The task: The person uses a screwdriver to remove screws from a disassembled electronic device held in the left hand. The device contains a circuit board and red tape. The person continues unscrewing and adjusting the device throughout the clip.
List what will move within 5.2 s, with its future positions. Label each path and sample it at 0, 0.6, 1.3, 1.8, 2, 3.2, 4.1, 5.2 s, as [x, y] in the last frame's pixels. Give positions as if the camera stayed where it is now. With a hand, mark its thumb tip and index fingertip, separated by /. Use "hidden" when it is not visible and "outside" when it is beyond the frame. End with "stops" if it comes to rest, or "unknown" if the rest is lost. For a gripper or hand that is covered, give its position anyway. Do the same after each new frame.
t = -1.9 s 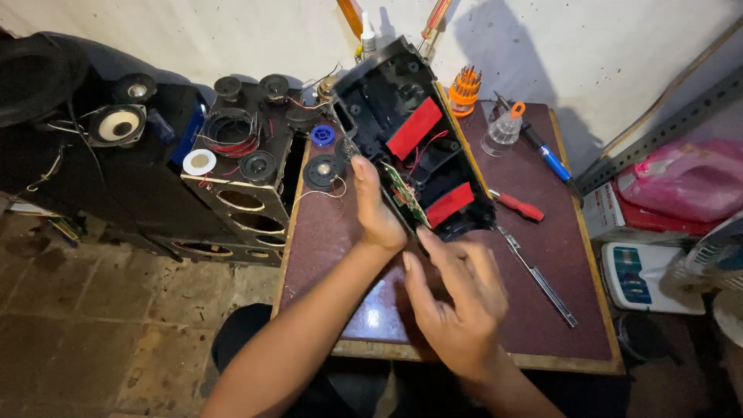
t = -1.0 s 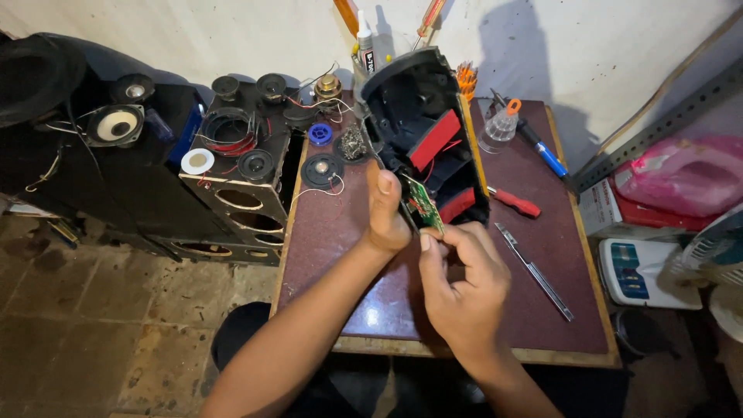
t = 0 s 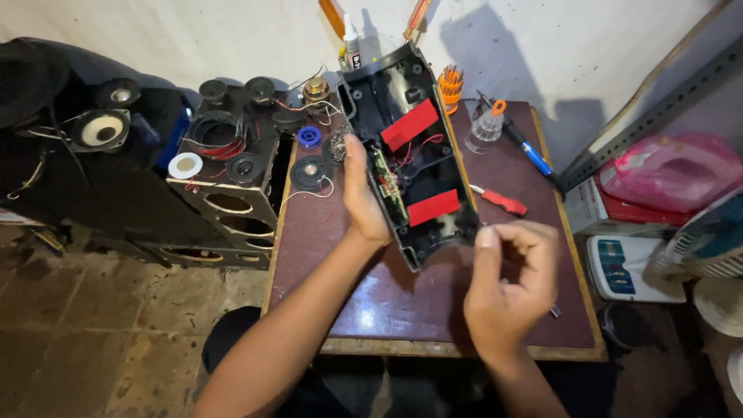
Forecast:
black speaker housing with circuit board and red tape: [409, 154] [416, 163] [410, 160] [408, 157] [408, 156] [415, 151] [418, 158] [422, 160]
silver utility knife: [525, 272] [525, 272] [525, 272] [525, 272] [524, 271] [516, 262] [482, 290] [472, 296]
left hand: [350, 138]/[404, 108] [354, 146]/[417, 124] [348, 137]/[413, 114] [348, 135]/[410, 112] [348, 134]/[408, 111] [374, 151]/[374, 126] [389, 170]/[385, 149] [400, 168]/[410, 150]
right hand: [495, 233]/[492, 239] [478, 243]/[493, 233] [490, 253]/[498, 237] [482, 251]/[492, 236] [478, 251]/[485, 239] [504, 240]/[503, 243] [447, 267]/[439, 257] [434, 269]/[435, 281]

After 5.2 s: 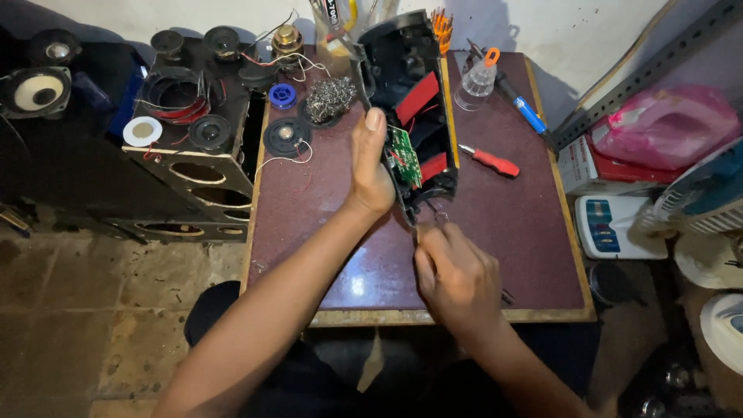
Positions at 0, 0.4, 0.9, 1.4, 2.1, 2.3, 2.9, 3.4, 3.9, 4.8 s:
left hand: [383, 126]/[393, 104] [384, 122]/[393, 94] [385, 118]/[396, 83] unknown
right hand: [421, 235]/[423, 248] [425, 232]/[420, 232] [425, 231]/[420, 229] [425, 235]/[425, 255] [428, 236]/[424, 237] [426, 235]/[422, 234] [421, 237]/[420, 246] [424, 242]/[425, 252] [421, 231]/[419, 223] [419, 235]/[422, 248]

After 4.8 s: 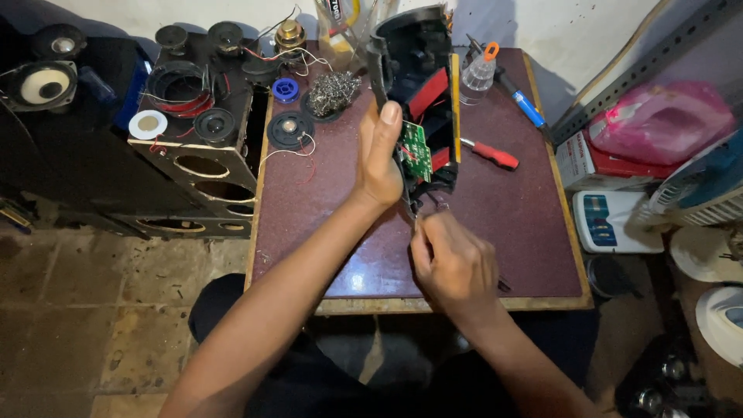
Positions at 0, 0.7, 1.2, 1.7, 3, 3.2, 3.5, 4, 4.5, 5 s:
silver utility knife: [461, 252] [468, 252] [453, 242] [453, 237] [455, 246] [457, 248] [461, 253] stops
left hand: [395, 101]/[419, 68] [371, 121]/[392, 107] [377, 116]/[395, 98] [375, 121]/[387, 100] [379, 108]/[396, 79] [381, 105]/[400, 76] [387, 103]/[408, 72] stops
right hand: [420, 225]/[423, 237] [426, 224]/[426, 228] [418, 220]/[423, 222] [419, 217]/[421, 226] [420, 215]/[417, 211] [422, 218]/[421, 220] [423, 225]/[427, 245] [427, 227]/[425, 230] [426, 222]/[424, 219] [424, 223]/[422, 222]

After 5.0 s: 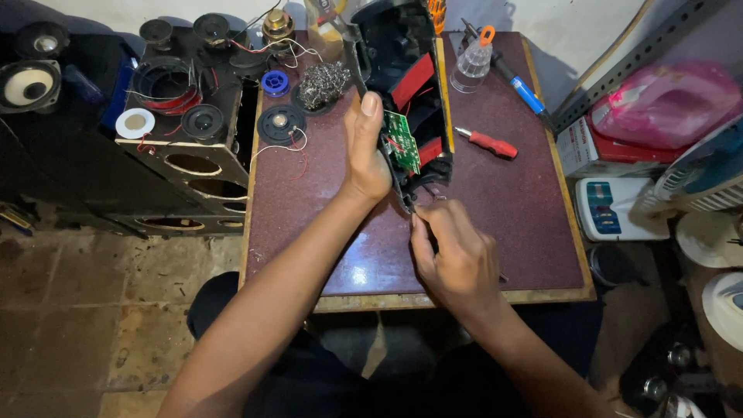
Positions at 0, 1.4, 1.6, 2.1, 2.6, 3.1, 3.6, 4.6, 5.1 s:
black speaker housing with circuit board and red tape: [404, 100] [404, 98] [404, 99] [402, 99] [408, 99] [407, 100] [407, 99] [401, 99] [389, 92]
silver utility knife: [459, 245] [459, 243] [455, 245] [453, 247] [458, 251] [451, 247] [449, 249] [459, 255] [467, 231]
left hand: [378, 97]/[399, 57] [379, 95]/[405, 64] [380, 95]/[405, 57] [377, 96]/[401, 55] [376, 107]/[397, 79] [379, 104]/[400, 76] [382, 97]/[410, 67] [371, 91]/[401, 78] [353, 96]/[375, 86]
right hand: [418, 217]/[416, 215] [419, 215]/[421, 214] [413, 213]/[414, 211] [412, 215]/[415, 219] [408, 226]/[417, 236] [406, 214]/[405, 207] [411, 214]/[409, 219] [418, 226]/[416, 231] [468, 175]/[472, 167]

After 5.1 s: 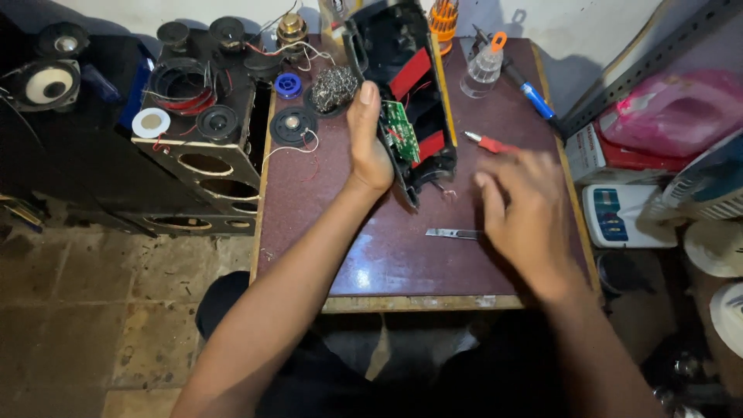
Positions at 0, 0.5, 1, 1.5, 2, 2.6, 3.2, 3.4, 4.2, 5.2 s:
black speaker housing with circuit board and red tape: [402, 98] [389, 96] [387, 91] [392, 97] [392, 89] [391, 90] [404, 92] [401, 92] [400, 98] [406, 102]
silver utility knife: [474, 235] [474, 235] [508, 180] stops
red-handled cutting pliers: [495, 146] [509, 162] [514, 171] [443, 217] [429, 213] [428, 222] stops
left hand: [366, 101]/[387, 92] [358, 99]/[375, 93] [358, 93]/[363, 82] [360, 100]/[367, 82] [365, 91]/[378, 68] [371, 84]/[387, 63] [383, 87]/[376, 116] [378, 86]/[371, 115] [379, 95]/[400, 65] [396, 112]/[395, 65]
right hand: [477, 180]/[482, 172] [501, 173]/[502, 160] [495, 180]/[513, 178] [417, 213]/[425, 202] [407, 207]/[413, 200] [407, 214]/[411, 211] [421, 218]/[427, 215] [425, 214]/[425, 202] [422, 216]/[423, 225] [413, 213]/[433, 235]

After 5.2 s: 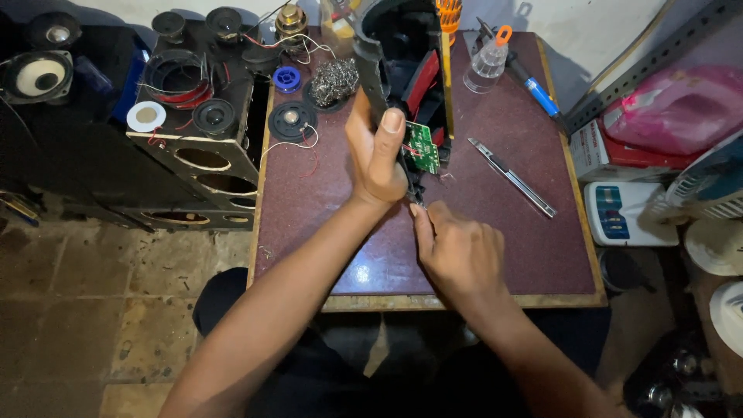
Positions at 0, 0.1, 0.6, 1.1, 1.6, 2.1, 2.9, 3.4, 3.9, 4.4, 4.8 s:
red-handled cutting pliers: [433, 224] [431, 223] [443, 229] [437, 226] [434, 223] [433, 221] [453, 230] [433, 239] [442, 226] [462, 222] [447, 232]
left hand: [398, 106]/[397, 56] [398, 107]/[400, 59] [390, 97]/[406, 66] [395, 99]/[407, 63] [400, 111]/[405, 76] [395, 94]/[409, 68] [389, 89]/[412, 69] [388, 82]/[402, 84] [392, 87]/[389, 117] [383, 84]/[376, 115] [383, 86]/[376, 116]
right hand: [414, 210]/[435, 232] [413, 211]/[435, 233] [416, 221]/[439, 234] [413, 213]/[437, 231] [413, 213]/[436, 232] [414, 207]/[439, 231] [426, 221]/[426, 215] [410, 215]/[413, 219] [412, 205]/[420, 207] [449, 218]/[438, 210] [429, 219]/[426, 209]

